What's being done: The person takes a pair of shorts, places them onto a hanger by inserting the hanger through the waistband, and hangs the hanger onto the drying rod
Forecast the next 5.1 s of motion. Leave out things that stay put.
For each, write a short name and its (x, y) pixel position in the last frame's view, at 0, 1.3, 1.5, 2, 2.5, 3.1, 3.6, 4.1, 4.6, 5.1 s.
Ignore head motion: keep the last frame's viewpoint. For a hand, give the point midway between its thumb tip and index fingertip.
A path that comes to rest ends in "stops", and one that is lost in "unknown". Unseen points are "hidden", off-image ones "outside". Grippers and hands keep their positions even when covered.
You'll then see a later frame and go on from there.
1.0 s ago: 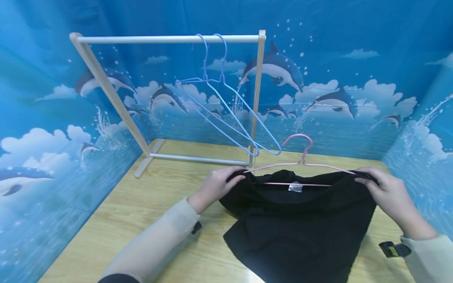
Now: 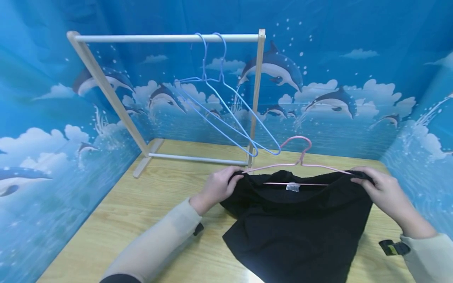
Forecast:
pink wire hanger: (298, 164) (298, 175) (297, 175) (298, 173) (294, 170) (289, 174) (279, 170) (267, 166) (252, 160) (237, 154)
black garment: (296, 230) (295, 230) (294, 229) (296, 225) (295, 223) (291, 226) (285, 225) (277, 224) (267, 223) (252, 220)
left hand: (242, 173) (240, 177) (238, 177) (238, 177) (233, 176) (228, 178) (220, 174) (212, 168) (200, 162) (191, 155)
right hand: (354, 174) (360, 184) (358, 186) (359, 177) (358, 169) (351, 173) (344, 174) (335, 175) (324, 177) (307, 179)

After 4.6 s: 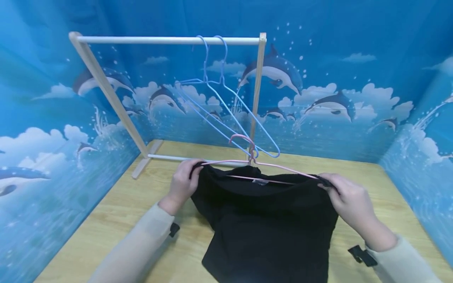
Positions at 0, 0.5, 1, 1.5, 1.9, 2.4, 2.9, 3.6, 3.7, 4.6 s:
pink wire hanger: (252, 162) (237, 155) (224, 151) (212, 144) (208, 138) (200, 131) (194, 124) (187, 113) (187, 111) (180, 91)
black garment: (266, 225) (252, 222) (241, 219) (231, 216) (227, 213) (224, 210) (220, 207) (214, 202) (212, 200) (210, 189)
left hand: (200, 163) (190, 156) (183, 150) (175, 142) (172, 137) (166, 132) (162, 126) (155, 116) (154, 114) (146, 97)
right hand: (323, 179) (307, 180) (294, 182) (279, 181) (274, 179) (269, 173) (263, 165) (254, 153) (253, 151) (244, 133)

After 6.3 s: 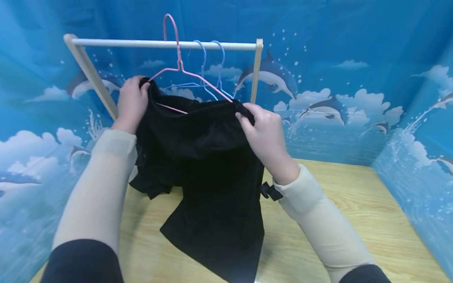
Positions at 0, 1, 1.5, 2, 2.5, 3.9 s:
pink wire hanger: (180, 70) (180, 67) (183, 68) (184, 73) (183, 79) (184, 86)
left hand: (145, 77) (144, 76) (149, 75) (152, 83) (151, 88) (155, 96)

